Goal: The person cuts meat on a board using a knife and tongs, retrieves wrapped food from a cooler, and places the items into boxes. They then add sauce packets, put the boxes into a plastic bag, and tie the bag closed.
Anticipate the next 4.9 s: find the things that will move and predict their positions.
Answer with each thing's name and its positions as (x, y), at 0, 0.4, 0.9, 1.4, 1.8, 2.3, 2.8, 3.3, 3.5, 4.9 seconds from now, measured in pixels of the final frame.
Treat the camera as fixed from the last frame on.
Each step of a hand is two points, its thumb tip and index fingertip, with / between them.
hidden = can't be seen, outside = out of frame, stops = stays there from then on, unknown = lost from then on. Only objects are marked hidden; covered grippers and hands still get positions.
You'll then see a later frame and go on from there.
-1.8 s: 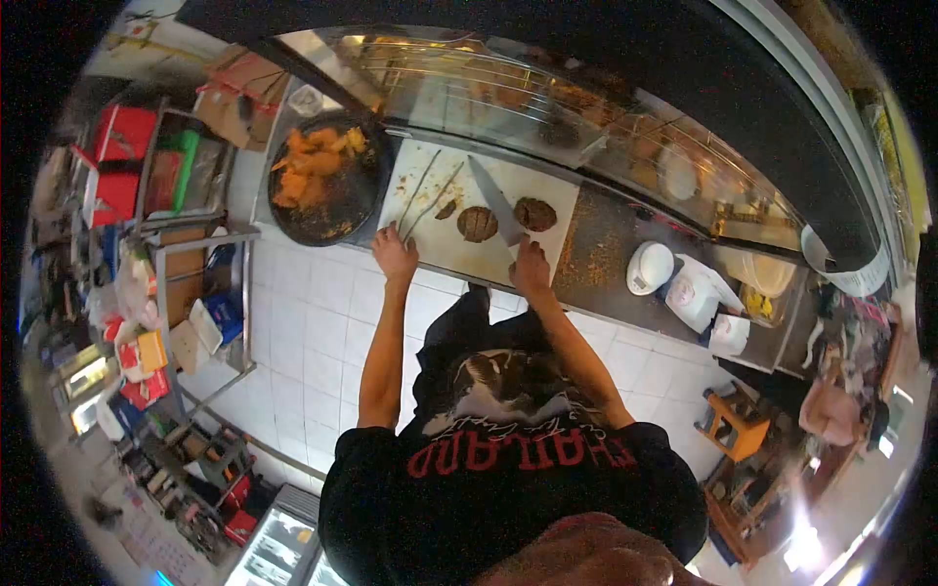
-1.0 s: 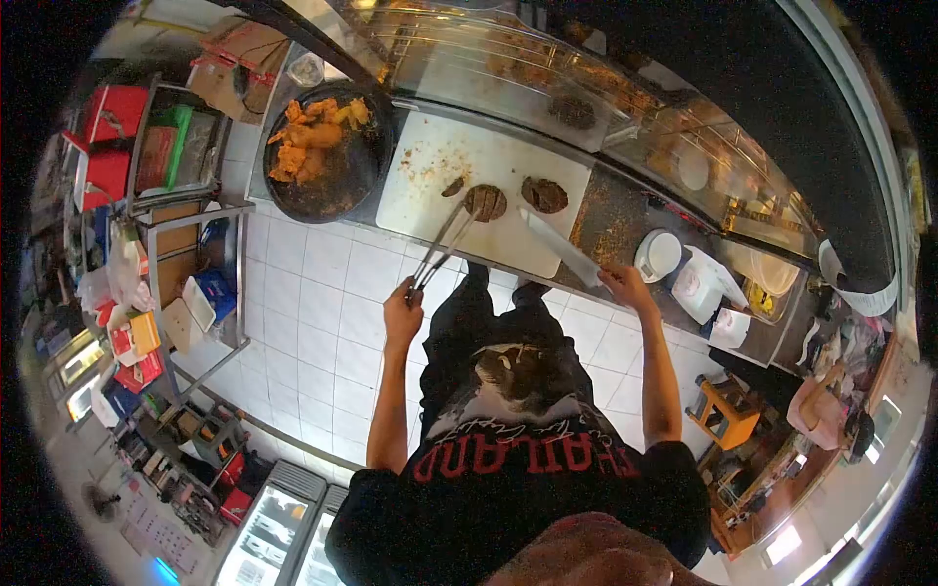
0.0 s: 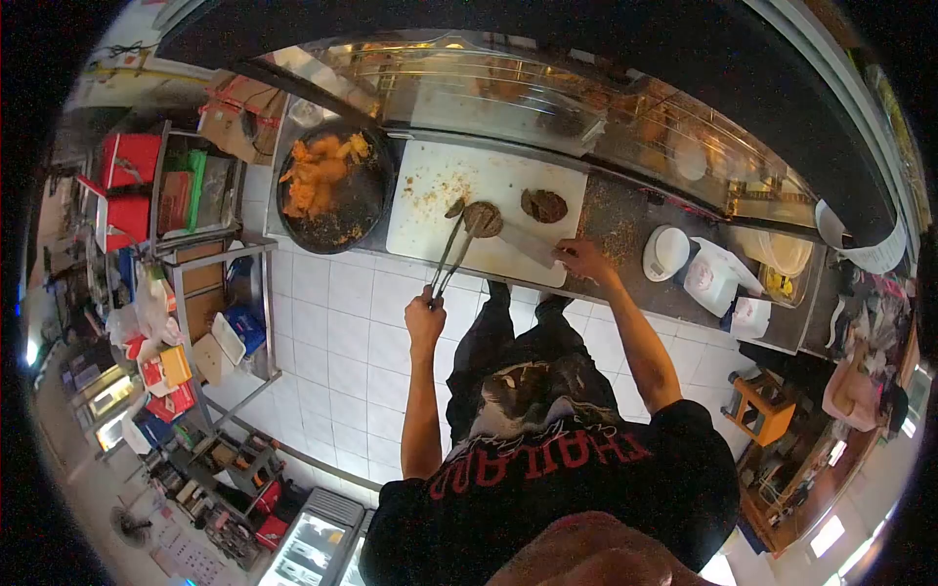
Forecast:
metal tongs: (451, 255) (467, 248) (663, 288) (711, 301) (636, 275) (442, 243) (690, 292) (684, 300) (570, 265) (513, 248)
large white-handled knife: (533, 246) (538, 258) (689, 322) (719, 344) (723, 347) (621, 285) (730, 355) (728, 361) (660, 315) (583, 238)
round sliced meat patty: (482, 220) (499, 216) (681, 266) (716, 289) stops
small meat slice: (454, 208) (454, 208) (454, 208) (454, 208) (454, 208) (456, 208) (702, 278) hidden hidden hidden
left hand: (440, 300)/(434, 294) (441, 298)/(437, 282) (618, 311)/(620, 292) (677, 303)/(680, 289) (592, 307)/(597, 286) (418, 291)/(410, 274) (632, 298)/(648, 280) (648, 304)/(651, 286) (539, 302)/(532, 284) (502, 292)/(495, 290)
right hand: (555, 253)/(557, 256) (561, 272)/(560, 275) (704, 351)/(697, 351) (726, 370)/(722, 372) (730, 380)/(725, 382) (657, 331)/(653, 332) (729, 396)/(722, 393) (726, 400)/(718, 401) (682, 359)/(675, 360) (607, 248)/(607, 249)

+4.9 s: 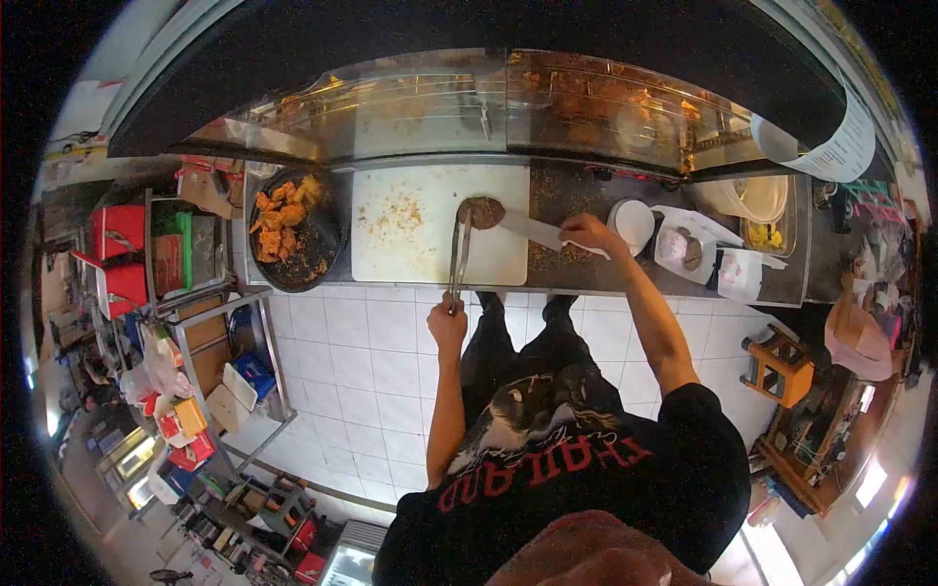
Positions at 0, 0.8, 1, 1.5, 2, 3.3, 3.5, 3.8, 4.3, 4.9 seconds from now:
metal tongs: (460, 255) (504, 244) (559, 241) (690, 294) (729, 279) (400, 238) (403, 232) (407, 243) stops
large white-handled knife: (538, 231) (575, 239) (631, 260) (731, 344) (769, 337) (460, 215) stops
dark oval meat patty: (481, 212) (531, 199) (596, 206) (721, 289) (756, 290) (749, 288) stops
left hand: (461, 300)/(455, 299) (496, 289)/(486, 277) (538, 288)/(533, 274) (662, 317)/(664, 304) (709, 291)/(707, 281) (408, 285)/(398, 279) (406, 273)/(392, 268) (468, 266)/(436, 245) (562, 284)/(553, 272) (825, 229)/(827, 170)
right hand: (561, 235)/(562, 237) (602, 255)/(603, 263) (651, 282)/(650, 289) (734, 369)/(728, 372) (765, 364)/(765, 366) (505, 254)/(510, 232) (575, 268)/(588, 253) (592, 287)/(600, 283) (710, 277)/(729, 284) (714, 284)/(726, 282)

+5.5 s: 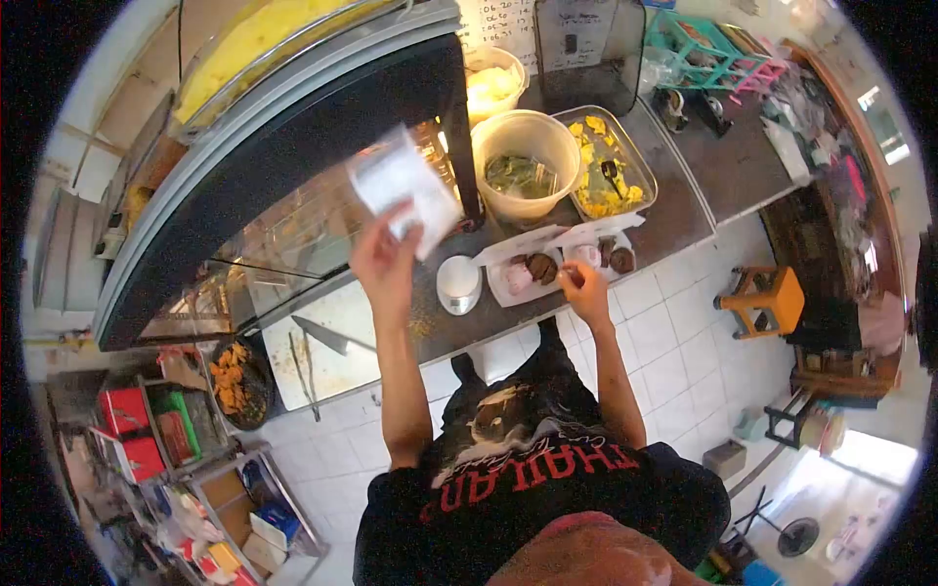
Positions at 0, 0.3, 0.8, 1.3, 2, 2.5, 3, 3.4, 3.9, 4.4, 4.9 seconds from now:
printed paper receipt: (405, 190) (477, 316) (458, 317) (444, 303) (446, 304) (455, 319) (449, 325) (457, 316) (476, 322) (492, 322) (526, 311)
small bag of green vegetables: hidden hidden hidden (537, 150) (499, 270) (499, 270) (499, 270) (499, 270) (499, 270) hidden hidden
small bag of green vegetables: hidden hidden hidden hidden hidden hidden (542, 143) (605, 244) (570, 256) stops
left hand: (420, 227)/(402, 204) (478, 322)/(454, 298) (481, 338)/(427, 315) (467, 335)/(417, 297) (470, 340)/(419, 301) (482, 354)/(426, 315) (470, 364)/(418, 322) (468, 359)/(432, 308) (489, 366)/(447, 309) (497, 372)/(465, 310) (521, 345)/(504, 292)
right hand: (560, 276)/(564, 267) (517, 167)/(517, 160) (507, 152)/(505, 145) (550, 148)/(551, 140) (527, 220)/(517, 221) (500, 173)/(494, 168) (543, 138)/(540, 126) (615, 237)/(613, 230) (575, 265)/(571, 255) (592, 280)/(591, 269) (652, 286)/(654, 280)

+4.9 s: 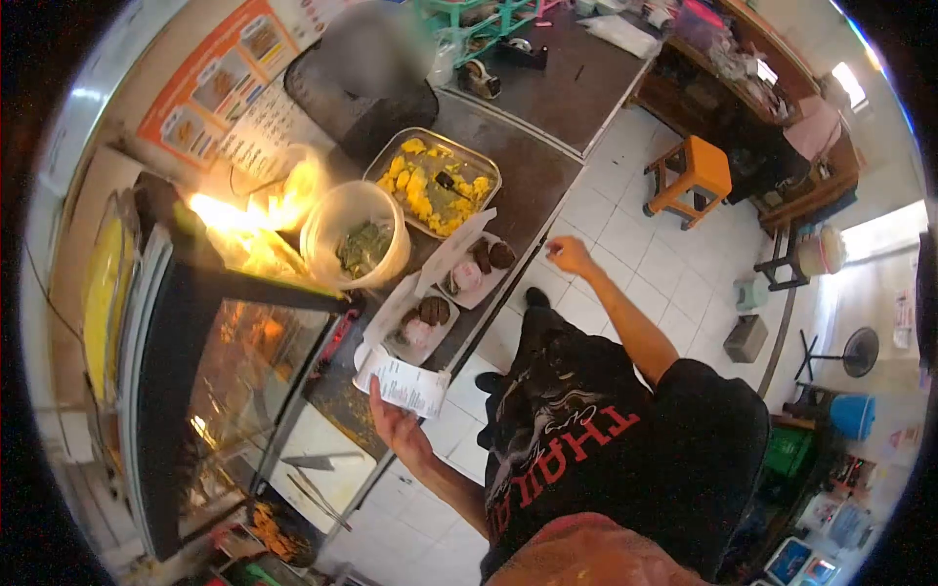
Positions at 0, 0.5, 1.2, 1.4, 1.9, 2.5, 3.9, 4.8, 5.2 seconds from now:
printed paper receipt: (403, 384) (482, 225) (580, 131) (579, 136) (585, 150) (595, 272) (530, 152) stops
dark sauce packet: hidden hidden hidden hidden (543, 33) (486, 233) hidden hidden hidden
orange sauce packet: hidden hidden (464, 6) (464, 6) hidden hidden hidden outside outside
left hand: (413, 418)/(376, 378) (491, 231)/(466, 223) (573, 114)/(555, 126) (577, 121)/(558, 132) (596, 140)/(576, 150) (607, 268)/(581, 275) (554, 114)/(537, 117) outside outside
right hand: (546, 258)/(547, 249) (568, 41)/(565, 40) outside outside (543, 26)/(542, 30) (493, 232)/(479, 233) outside outside outside

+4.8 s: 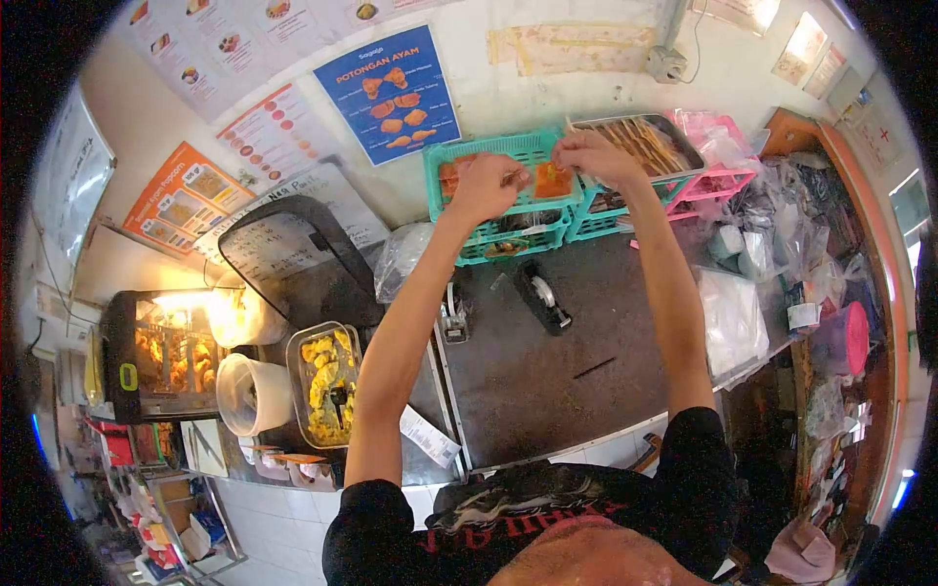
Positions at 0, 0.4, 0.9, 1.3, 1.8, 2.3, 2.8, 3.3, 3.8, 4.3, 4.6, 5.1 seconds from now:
orange sauce packet: (553, 180) (541, 189) (538, 197) (557, 177) (564, 239) (281, 469) (264, 455) stops
black pen: (595, 368) (595, 368) (595, 368) (595, 368) (595, 368) (595, 368) (595, 368) (609, 362) (437, 452) (429, 454) (428, 442) (421, 438)
left hand: (526, 184)/(523, 186) (519, 180)/(519, 172) (513, 179)/(514, 176) (500, 170)/(503, 170) (470, 219)/(428, 190) (317, 545)/(316, 541) (363, 514)/(361, 508) (424, 452)/(416, 444) (431, 455)/(411, 437) stops
right hand: (557, 160)/(559, 163) (537, 168)/(533, 164) (529, 165)/(528, 171) (563, 150)/(566, 147) (523, 257)/(527, 250) (244, 484)/(246, 481) (383, 485)/(384, 479) (603, 363)/(608, 371) (447, 455)/(454, 455) (432, 456)/(440, 457) (428, 449)/(437, 448) (422, 446)/(429, 445)

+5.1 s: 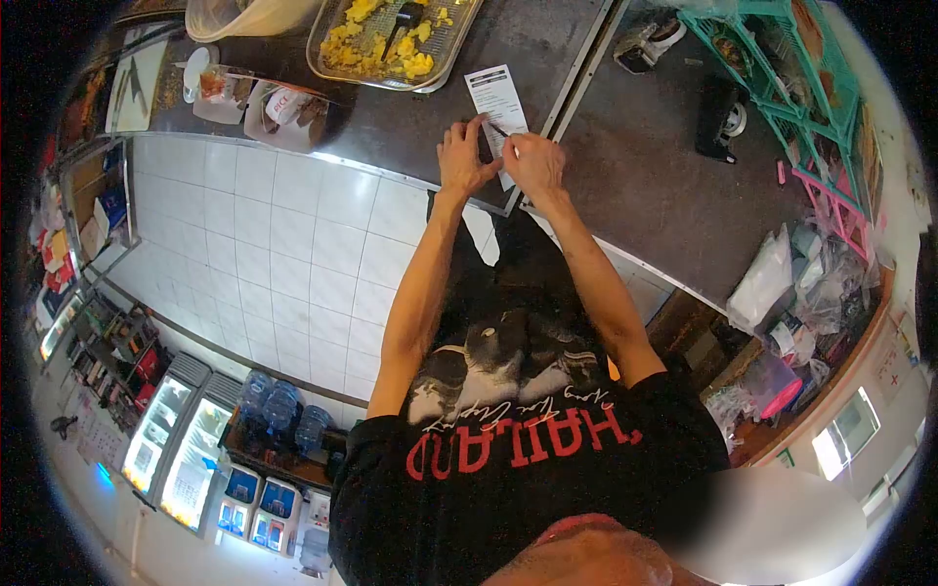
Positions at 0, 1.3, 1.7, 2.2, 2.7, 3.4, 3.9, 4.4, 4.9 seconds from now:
white takeaway box: (287, 116) (352, 119) (370, 128) (367, 127) (342, 129) stops
dark sauce packet: hidden (373, 116) (390, 123) (387, 125) (362, 125) stops
black pen: (501, 130) (571, 107) stops
left hand: (498, 162)/(483, 118) (290, 133)/(296, 133) (316, 137)/(322, 137) (313, 133)/(321, 129) (291, 137)/(298, 138) (264, 105)/(276, 94) (266, 90)/(286, 86) (276, 116)/(294, 111) (291, 119)/(301, 111)
right hand: (510, 143)/(515, 146) (389, 148)/(414, 131) (403, 148)/(432, 138) (398, 147)/(420, 145) (382, 145)/(396, 145) (435, 124)/(441, 115) (431, 171)/(469, 148) (415, 182)/(473, 150) (372, 141)/(395, 131)

